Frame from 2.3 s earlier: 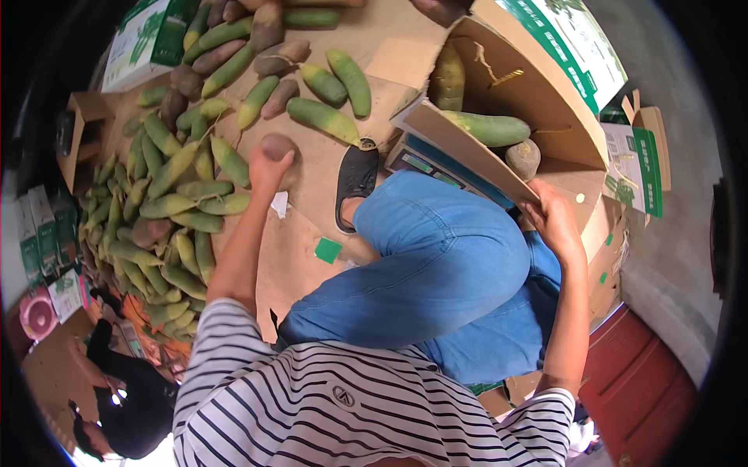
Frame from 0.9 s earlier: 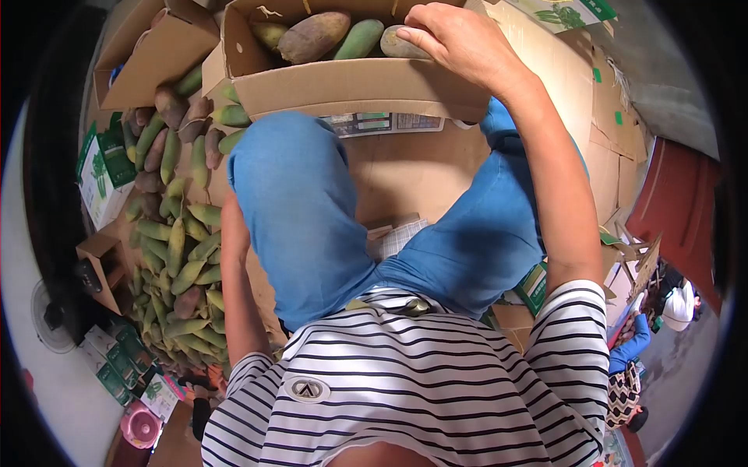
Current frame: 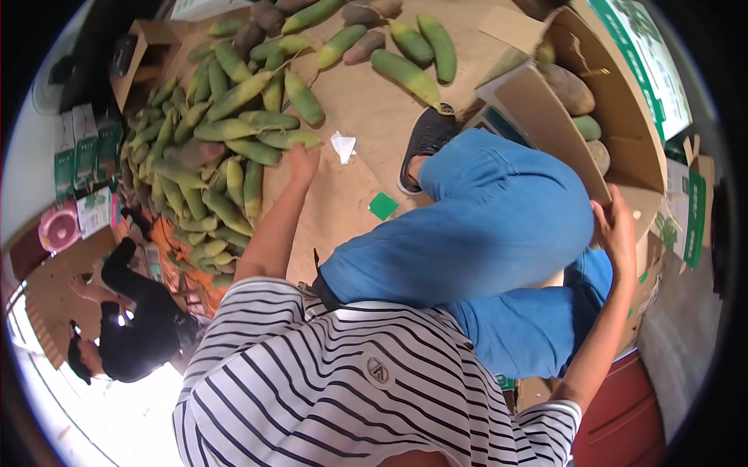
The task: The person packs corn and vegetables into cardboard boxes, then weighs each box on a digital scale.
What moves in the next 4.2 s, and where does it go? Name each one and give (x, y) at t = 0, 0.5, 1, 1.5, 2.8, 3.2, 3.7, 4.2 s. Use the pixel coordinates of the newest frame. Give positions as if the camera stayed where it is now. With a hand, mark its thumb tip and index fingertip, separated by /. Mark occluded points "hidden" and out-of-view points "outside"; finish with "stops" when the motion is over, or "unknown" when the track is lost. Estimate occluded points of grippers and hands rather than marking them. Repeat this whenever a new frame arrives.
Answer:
green and white cardboard box: (579, 117) (579, 117) (579, 117) (579, 117) (599, 134) (605, 146) (633, 322) (579, 347)
green radish: (303, 98) (302, 93) (513, 62) hidden hidden (606, 203) (606, 203) hidden
left hand: (316, 147)/(304, 143) (321, 101)/(314, 111) (466, 112)/(458, 52) unknown
right hand: (595, 202)/(603, 189) (594, 200)/(601, 189) (595, 201)/(602, 192) (592, 208)/(606, 205) (653, 181)/(666, 170) (636, 153)/(641, 150) (620, 336)/(618, 337) (557, 367)/(552, 367)

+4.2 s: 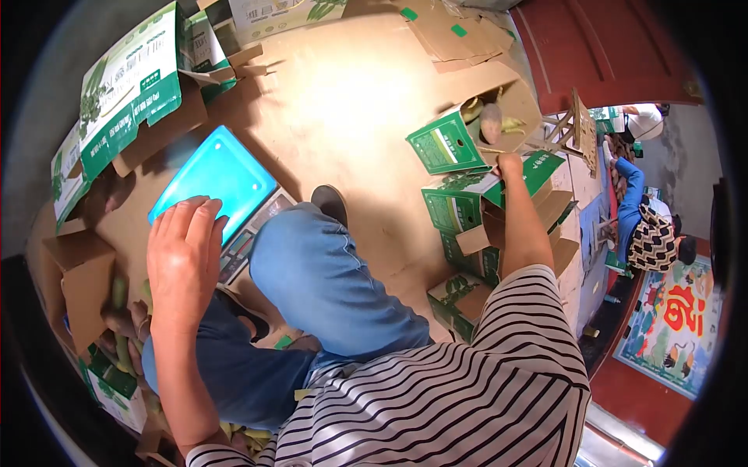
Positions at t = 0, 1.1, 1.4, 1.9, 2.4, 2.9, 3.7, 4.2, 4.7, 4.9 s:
green and white cardboard box: (477, 123) (412, 203) (412, 203) (412, 203) (412, 203) (412, 203) hidden hidden hidden hidden
green and white cardboard box: (138, 93) (127, 101) (140, 133) (173, 219) (168, 220) (194, 224) (168, 212) (163, 208) stops
left hand: (216, 223)/(214, 207) (203, 280)/(198, 271) (80, 264)/(26, 276) (69, 277)/(64, 275) (58, 267)/(49, 259) (125, 217)/(121, 221) (45, 285)/(42, 273) (197, 341)/(199, 341) (185, 305)/(191, 306) (184, 331)/(191, 324)
right hand: (498, 156)/(499, 162) (150, 64)/(154, 62) (67, 55)/(69, 63) (122, 124)/(140, 135) (212, 273)/(195, 251) (215, 270)/(208, 261) (199, 261)/(186, 251) (191, 283)/(153, 266) (203, 279)/(154, 258) (202, 287)/(143, 264)

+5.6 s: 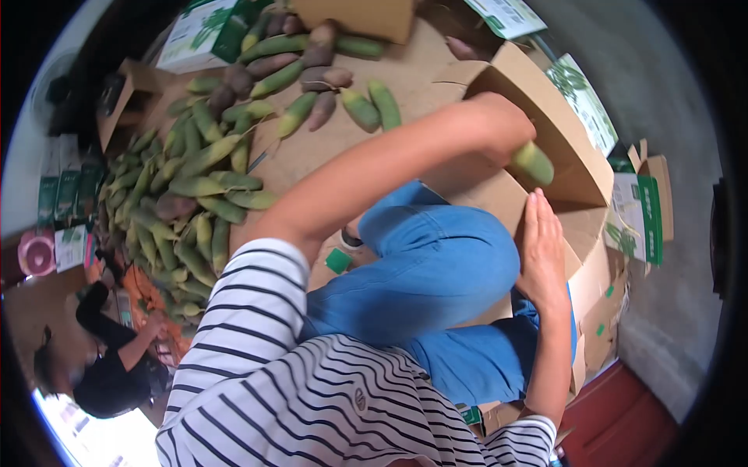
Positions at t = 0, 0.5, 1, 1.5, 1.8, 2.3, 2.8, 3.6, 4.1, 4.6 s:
green radish: (195, 186) (195, 186) (195, 186) (244, 203) (294, 177) (491, 140) hidden hidden hidden hidden
long yellow-green radish: (209, 155) (209, 155) (209, 155) (209, 155) (209, 155) (209, 155) (203, 167) (240, 133) (572, 142) hidden
left hand: (497, 156)/(508, 142) (328, 153)/(331, 140) (226, 196)/(228, 188) (279, 217)/(281, 211) (248, 168)/(256, 166) (484, 73)/(485, 67) (245, 151)/(243, 140) (212, 109)/(211, 103) (492, 71)/(496, 52) (270, 218)/(265, 205)
right hand: (514, 248)/(537, 194) (530, 248)/(536, 191) (539, 247)/(534, 187) (534, 248)/(533, 187) stops

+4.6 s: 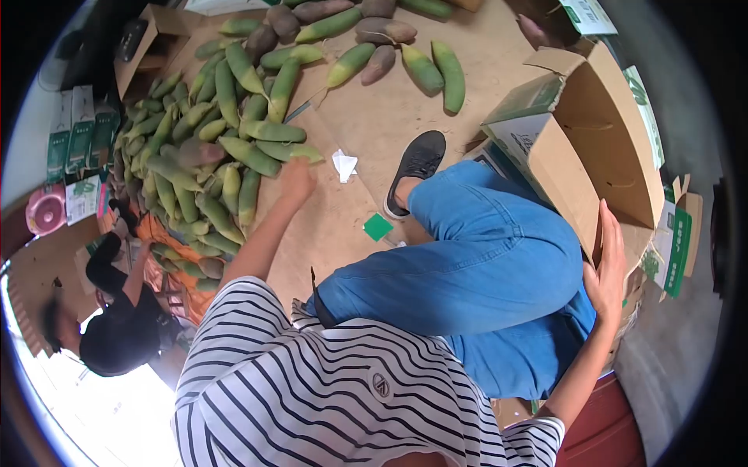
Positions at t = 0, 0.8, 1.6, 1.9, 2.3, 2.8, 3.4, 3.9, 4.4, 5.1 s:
green radish: (276, 132) (276, 128) (406, 127) stops
green radish: (231, 189) (231, 189) (232, 178) (275, 151) (361, 109) stops
green radish: (248, 196) (248, 196) (248, 196) (268, 193) (312, 215) (360, 226) (404, 70) stops
green radish: (250, 156) (250, 156) (250, 156) (250, 156) (250, 156) (250, 156) (249, 153) (277, 114) (321, 68) (321, 68)
purple-brown radish: (201, 153) (201, 153) (201, 153) (201, 153) (201, 153) (201, 153) (201, 153) (201, 153) (196, 151) (446, 40)
left hand: (311, 176)/(306, 161) (309, 153)/(318, 132) (242, 182)/(228, 175) (281, 175)/(266, 167) (289, 137)/(273, 136) (369, 238)/(356, 225) (264, 143)/(246, 151) (288, 125)/(276, 125) (215, 144)/(214, 152) (441, 107)/(444, 68)
right hand: (590, 266)/(605, 204) (584, 251)/(603, 196) (568, 238)/(602, 195) (565, 235)/(602, 193) (565, 236)/(603, 194) (566, 235)/(603, 193) (568, 237)/(603, 193) (563, 232)/(603, 191) (563, 232)/(603, 192) (582, 252)/(605, 191)

